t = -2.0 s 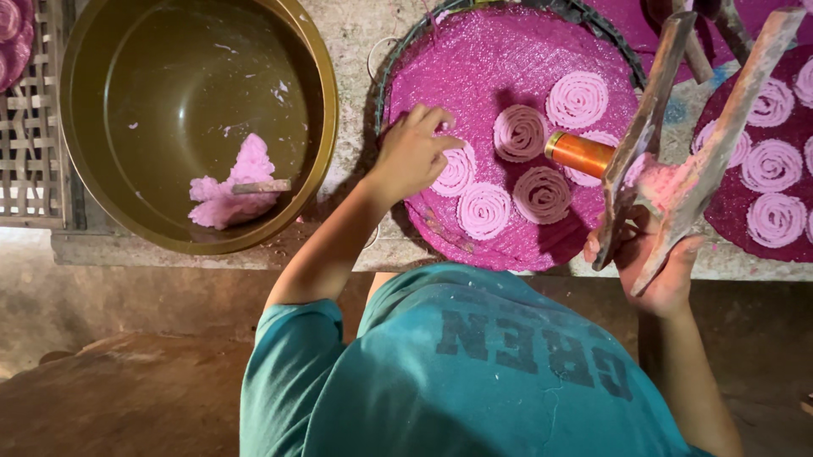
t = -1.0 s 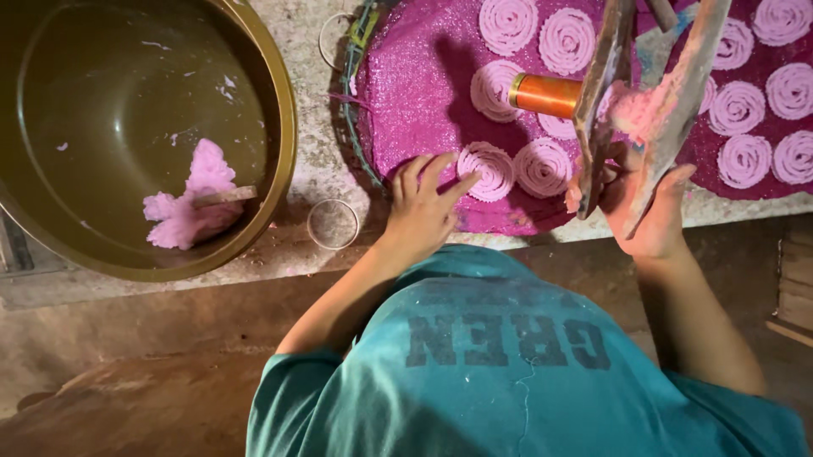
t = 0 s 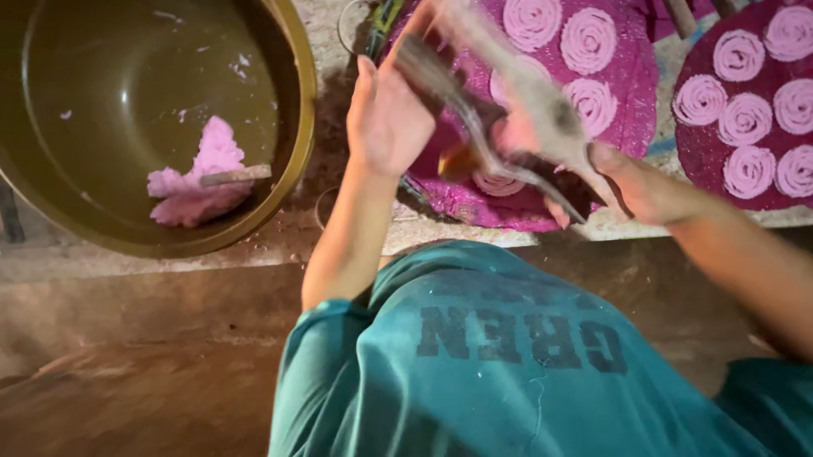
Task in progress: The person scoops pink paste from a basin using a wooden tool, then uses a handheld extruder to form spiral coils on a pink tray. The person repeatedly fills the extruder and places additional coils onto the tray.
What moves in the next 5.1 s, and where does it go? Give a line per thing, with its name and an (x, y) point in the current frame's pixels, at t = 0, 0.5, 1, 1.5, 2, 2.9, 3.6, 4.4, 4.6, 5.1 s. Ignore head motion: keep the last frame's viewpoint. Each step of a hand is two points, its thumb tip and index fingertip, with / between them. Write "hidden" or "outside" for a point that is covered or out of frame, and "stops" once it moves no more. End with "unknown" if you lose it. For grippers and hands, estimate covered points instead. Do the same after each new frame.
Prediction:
wooden extruder press with orange nozzle: (514, 127) (445, 122) (455, 121) (461, 119) (431, 121) (476, 117) (481, 45) (606, 84) (636, 90) (591, 84)
left hand: (365, 71)/(428, 20) (302, 63)/(335, 72) (304, 67)/(335, 74) (305, 68)/(341, 70) (269, 57)/(306, 64) (336, 58)/(366, 67) (438, 85)/(446, 51) (414, 131)/(416, 124) (406, 143)/(416, 132) (401, 152)/(408, 123)
right hand: (599, 146)/(544, 186) (512, 130)/(515, 140) (523, 124)/(538, 145) (538, 124)/(559, 159) (497, 126)/(516, 165) (554, 114)/(575, 164) (541, 65)/(542, 84) (672, 145)/(596, 135) (696, 158)/(628, 126) (674, 149)/(589, 132)

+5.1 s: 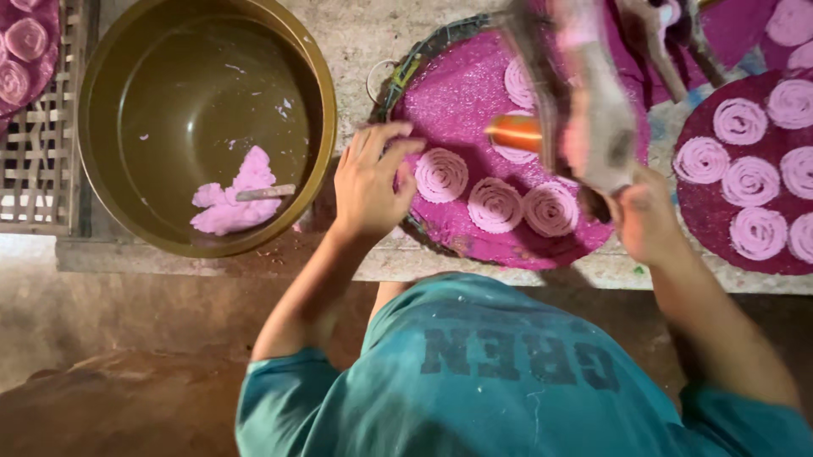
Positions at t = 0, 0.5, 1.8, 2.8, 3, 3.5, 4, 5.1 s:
wooden extruder press with orange nozzle: (578, 127) (378, 344) (76, 170) (31, 142) (16, 128) (56, 105) (126, 114) (469, 179)
flat wooden scoop stick: (266, 193) (266, 193) (245, 152) (92, 152) (98, 109) (191, 127) (247, 201) hidden
lump of pink paste: (239, 197) (239, 197) (189, 195) (143, 179) stops
left hand: (407, 173)/(415, 148) (372, 342)/(379, 315) (94, 185)/(16, 146) (53, 163)/(35, 140) (44, 147)/outside (89, 118)/(24, 93) (182, 186)/(201, 149) (265, 111)/(258, 63)
right hand: (646, 187)/(579, 171) (417, 334)/(388, 233) (245, 154)/(252, 145) (119, 153)/(109, 149) (140, 133)/(109, 110) (216, 151)/(196, 130) (87, 127)/(41, 57) (491, 252)/(495, 226)

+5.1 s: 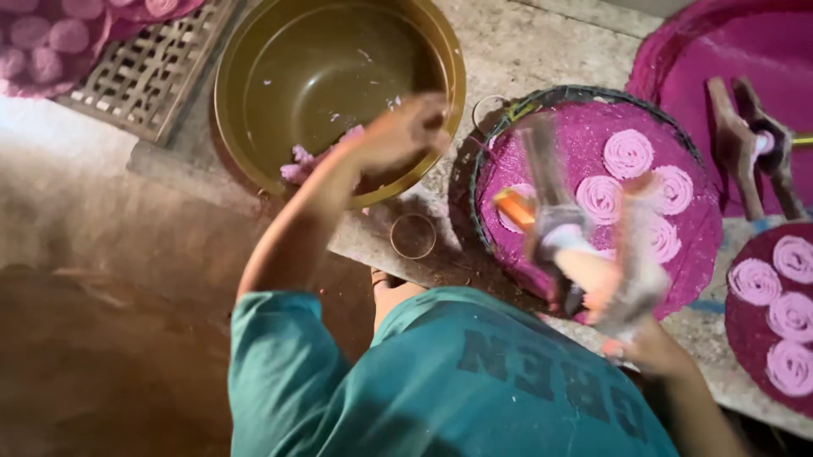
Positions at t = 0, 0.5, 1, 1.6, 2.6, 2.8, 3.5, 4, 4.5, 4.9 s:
wooden extruder press with orange nozzle: (584, 260) (707, 271) (750, 254) (391, 137) (384, 71) (581, 138) (690, 210) (709, 218) (586, 211) (606, 211)
round tray lined with pink mesh: (597, 203) (597, 203) (582, 200) (559, 199) (559, 199) (559, 199) (566, 197) (577, 204) (585, 187) (585, 187)
left hand: (443, 147)/(443, 105) (433, 106)/(413, 49) (494, 160)/(486, 139) (317, 74)/(276, 41) (224, 19)/(263, 1) (439, 133)/(434, 95) (509, 184)/(496, 176) (498, 169)/(498, 152) (498, 113)/(564, 100) (526, 136)/(561, 108)
right hand: (597, 336)/(596, 312) (694, 343)/(668, 306) (759, 362)/(683, 265) (439, 193)/(432, 196) (469, 109)/(447, 144) (674, 179)/(588, 189) (762, 297)/(646, 243) (767, 299)/(656, 244) (659, 254)/(582, 258) (674, 251)/(652, 285)

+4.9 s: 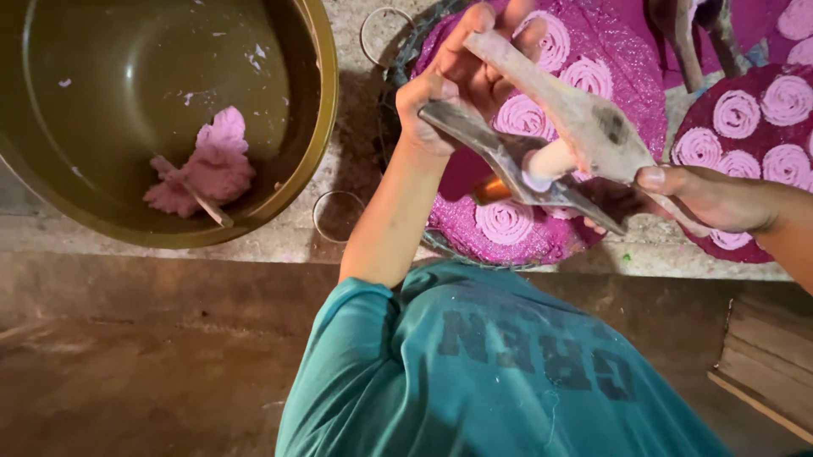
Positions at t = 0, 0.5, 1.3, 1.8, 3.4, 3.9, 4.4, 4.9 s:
wooden extruder press with orange nozzle: (559, 152) (532, 144) (517, 152) (511, 135) (534, 80) (528, 64) (604, 111) (664, 134)
left hand: (444, 93)/(481, 40) (399, 57)/(440, 45) (362, 49)/(409, 45) (370, 16)/(411, 18) unknown
right hand: (638, 173)/(617, 205) (594, 170)/(597, 211) (602, 189)/(597, 230) (594, 172)/(597, 214) (600, 115)/(593, 153) (588, 106)/(557, 130) (666, 179)/(589, 140) (711, 214)/(623, 164)

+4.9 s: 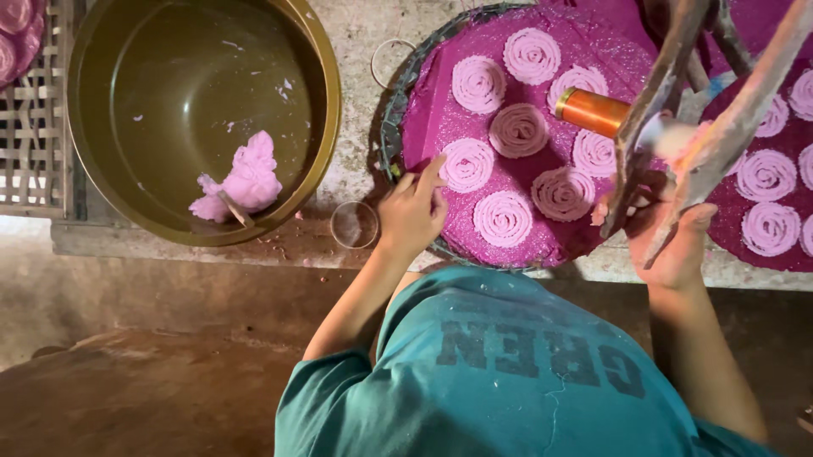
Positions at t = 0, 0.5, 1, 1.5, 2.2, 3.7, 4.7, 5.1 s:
wooden extruder press with orange nozzle: (667, 137) (685, 145) (585, 147) (515, 164) (640, 111) (462, 159) (464, 144) (463, 173)
round tray lined with pink mesh: (518, 137) (525, 143) (536, 144) (534, 145) (540, 151) (523, 141) stops
left hand: (432, 189)/(438, 159) (431, 130)/(397, 98) (441, 180)/(440, 152) (391, 128)/(431, 83) (451, 159)/(427, 150) (336, 118)/(364, 121) (334, 87)/(367, 94) (332, 121)/(361, 125)
right hand: (718, 215)/(631, 169) (734, 224)/(641, 179) (662, 195)/(585, 179) (595, 185)/(559, 198) (725, 145)/(632, 152) (514, 171)/(532, 185) (525, 153)/(549, 183) (524, 178)/(544, 219)

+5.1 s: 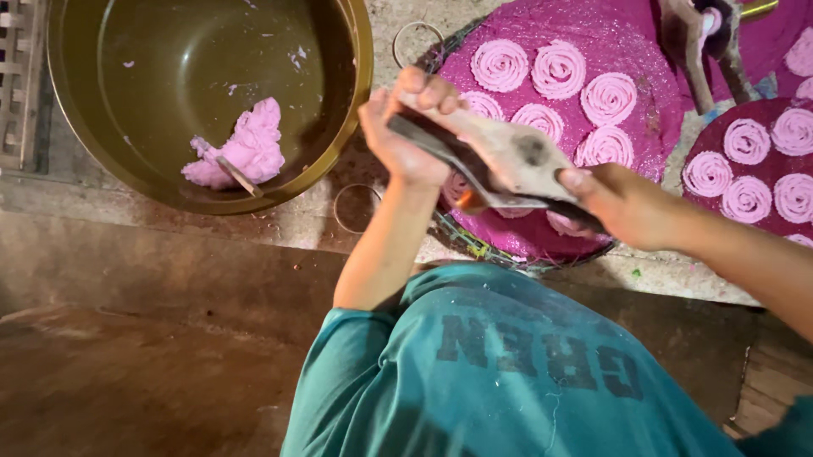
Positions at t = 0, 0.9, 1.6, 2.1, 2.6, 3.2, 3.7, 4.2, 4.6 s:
wooden extruder press with orange nozzle: (506, 159) (547, 131) (552, 98) (603, 146) (640, 150) (555, 5) outside stops
round tray lined with pink mesh: (549, 136) (549, 136) (549, 136) (549, 136) (549, 136) (549, 136) (568, 140) (558, 154) (560, 168)
left hand: (378, 86)/(408, 94) (432, 55)/(462, 64) (486, 144)/(490, 118) (460, 152)/(466, 146) (441, 161)/(458, 150) (405, 150)/(424, 125) (448, 152)/(445, 127) (455, 154)/(455, 119) (471, 153)/(465, 137)
right hand: (566, 171)/(574, 216) (611, 153)/(617, 195) (620, 137)/(596, 163) (680, 200)/(609, 183) (704, 210)/(633, 179) (576, 29)/(604, 16) (588, 1)/outside (691, 182)/(700, 168) (668, 191)/(676, 186)

